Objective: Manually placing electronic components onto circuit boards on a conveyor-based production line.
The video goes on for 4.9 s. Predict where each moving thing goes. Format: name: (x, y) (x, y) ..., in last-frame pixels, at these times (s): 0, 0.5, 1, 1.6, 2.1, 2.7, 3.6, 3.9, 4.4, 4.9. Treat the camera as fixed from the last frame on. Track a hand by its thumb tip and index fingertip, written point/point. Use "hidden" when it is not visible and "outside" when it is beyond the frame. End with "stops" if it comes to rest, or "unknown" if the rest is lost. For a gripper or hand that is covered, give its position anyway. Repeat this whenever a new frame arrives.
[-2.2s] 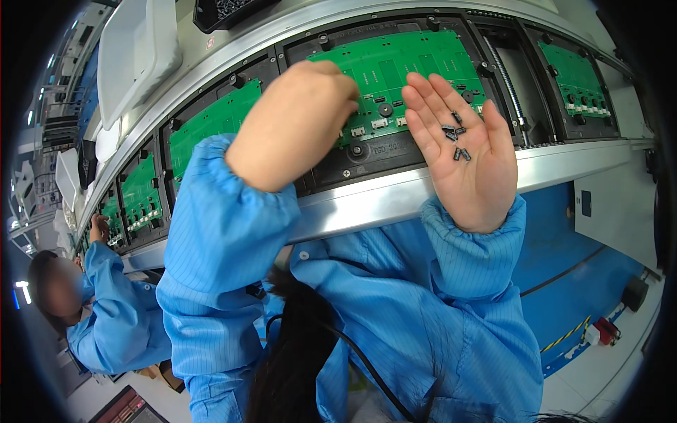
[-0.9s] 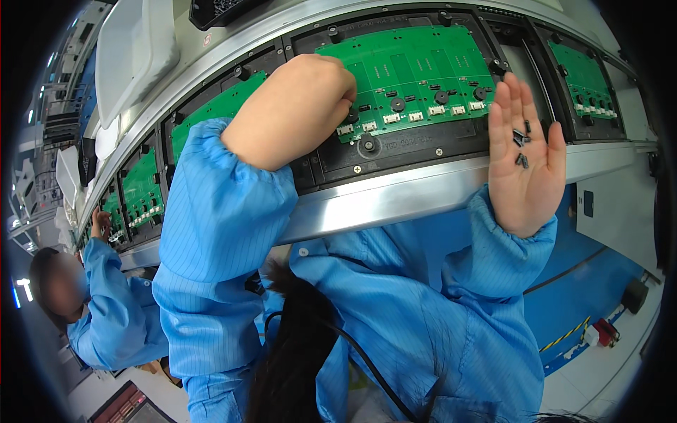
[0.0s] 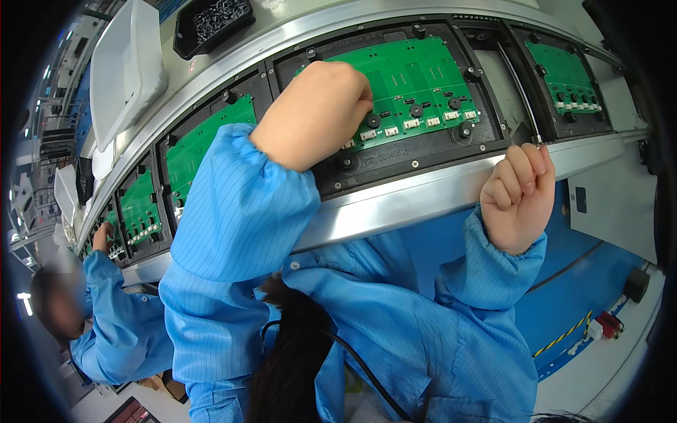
handful of black capacitors: hidden hidden hidden hidden hidden hidden hidden hidden (335, 177) (280, 197)
black pallet with green circuit board: (562, 79) (567, 82) (586, 83) (609, 90) stops
black pallet with green circuit board: (389, 91) (389, 91) (389, 91) (389, 91) (389, 91) (382, 96) (516, 78) (562, 81) (554, 78) (554, 78)
left hand: (355, 106)/(355, 100) (256, 235)/(258, 223) (273, 248)/(271, 241) (258, 236)/(257, 225) (274, 233)/(268, 227) (273, 245)/(266, 241) (265, 250)/(258, 243) (262, 250)/(254, 243) (240, 238)/(230, 223) (246, 194)/(249, 180)
right hand: (540, 146)/(541, 173) (538, 124)/(547, 148) (571, 119)/(580, 138) (604, 119)/(610, 135) (523, 97)/(523, 102) (339, 187)/(347, 172) (491, 132)/(505, 139) (555, 121)/(562, 132) (362, 121)/(309, 132) (297, 135)/(235, 162)

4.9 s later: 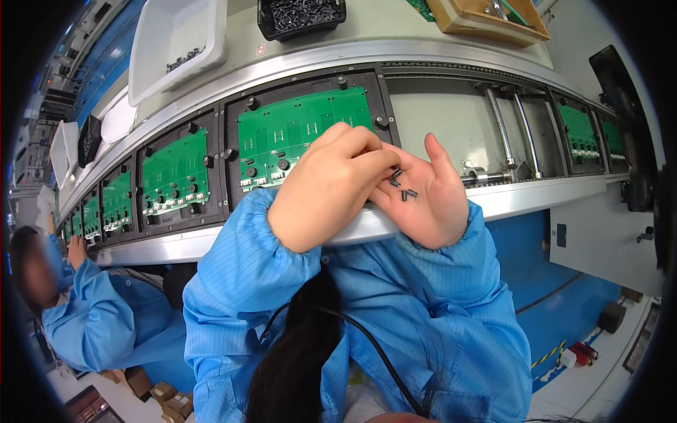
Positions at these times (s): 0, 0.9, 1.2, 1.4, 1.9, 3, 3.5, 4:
handful of black capacitors: (401, 185) (447, 147) (457, 110) (457, 112) (461, 116) hidden hidden (453, 111)
small black capacitor: hidden hidden (354, 122) (362, 128) hidden (419, 134) stops
left hand: (376, 176)/(389, 163) (343, 137)/(346, 129) (342, 127)/(341, 121) (352, 136)/(353, 132) (364, 143)/(363, 143) (355, 135)/(355, 131) (362, 137)/(360, 132) (388, 127)/(387, 121)
right hand: (426, 137)/(362, 144) (467, 104)/(410, 101) (474, 76)/(430, 71) (471, 79)/(428, 73) (483, 90)/(433, 74) unknown

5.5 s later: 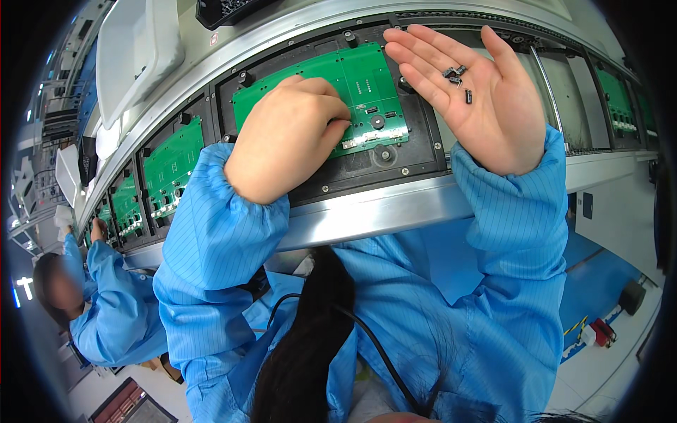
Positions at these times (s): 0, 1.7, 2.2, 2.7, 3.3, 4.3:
handful of black capacitors: hidden hidden (467, 82) hidden hidden (451, 75)
small black capacitor: (350, 121) (372, 114) hidden hidden hidden hidden
left hand: (338, 122)/(339, 120) (366, 116)/(360, 112) (368, 117)/(363, 111) (363, 112)/(360, 108) (362, 115)/(361, 111) (418, 71)/(423, 61)

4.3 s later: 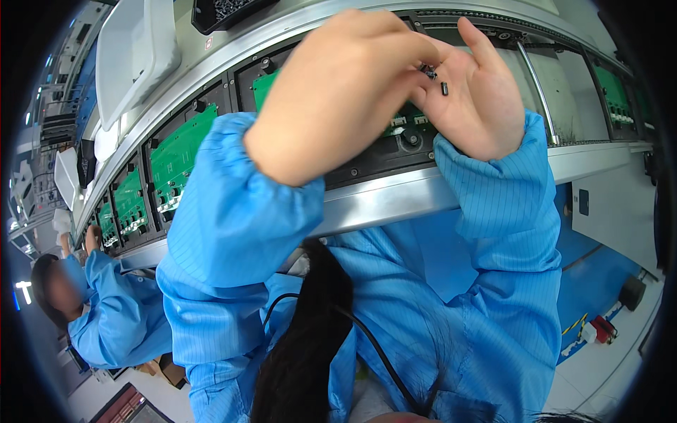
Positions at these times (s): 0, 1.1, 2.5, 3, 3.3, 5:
handful of black capacitors: (432, 76) (458, 80) hidden hidden hidden (459, 80)
small black capacitor: (444, 89) (356, 111) hidden (414, 111) stops
left hand: (397, 74)/(402, 64) (340, 115)/(343, 107) (359, 112)/(355, 108) (332, 106)/(328, 105) (337, 108)/(340, 103) (340, 123)/(343, 116)
right hand: (452, 18)/(379, 27) (493, 48)/(423, 34) unknown

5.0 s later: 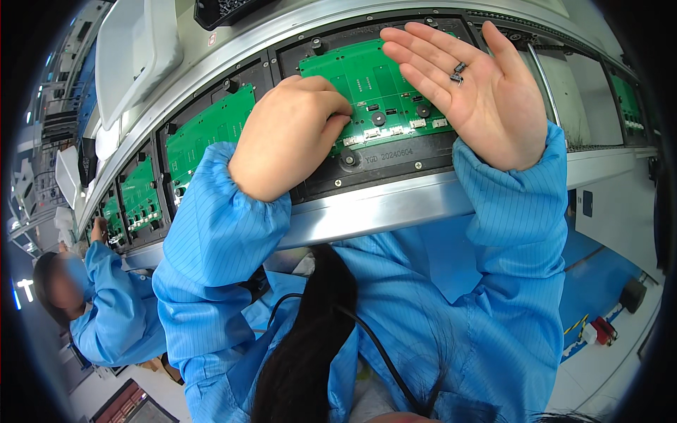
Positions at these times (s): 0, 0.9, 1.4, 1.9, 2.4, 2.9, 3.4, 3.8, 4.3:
black pallet with green circuit board: (385, 92) (385, 92) (385, 92) (385, 92) (385, 92) (420, 80) (515, 73) (548, 74) (589, 84)
left hand: (335, 120)/(340, 113) (348, 114)/(345, 113) (341, 112)/(346, 108) (349, 106)/(352, 101) (339, 118)/(338, 113) (365, 173)/(363, 165) (443, 161)/(455, 129) (314, 202)/(318, 185) (312, 205)/(313, 189)

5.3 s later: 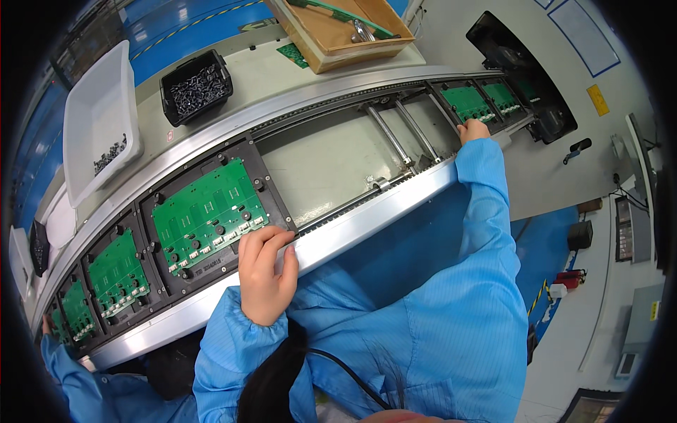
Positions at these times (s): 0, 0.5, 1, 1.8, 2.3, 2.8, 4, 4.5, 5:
handful of black capacitors: hidden hidden hidden hidden (301, 175) (296, 139) (295, 140) stops
black pallet with green circuit board: (467, 104) (470, 104) (459, 109) (449, 112) stops
small black capacitor: hidden hidden hidden hidden (232, 213) (256, 199) hidden (257, 206) hidden
right hand: (462, 127)/(467, 129) (466, 126)/(471, 128) (452, 133)/(458, 135) (300, 173)/(250, 202) (311, 134)/(266, 158) (310, 111)/(268, 122) (301, 103)/(264, 123) stops

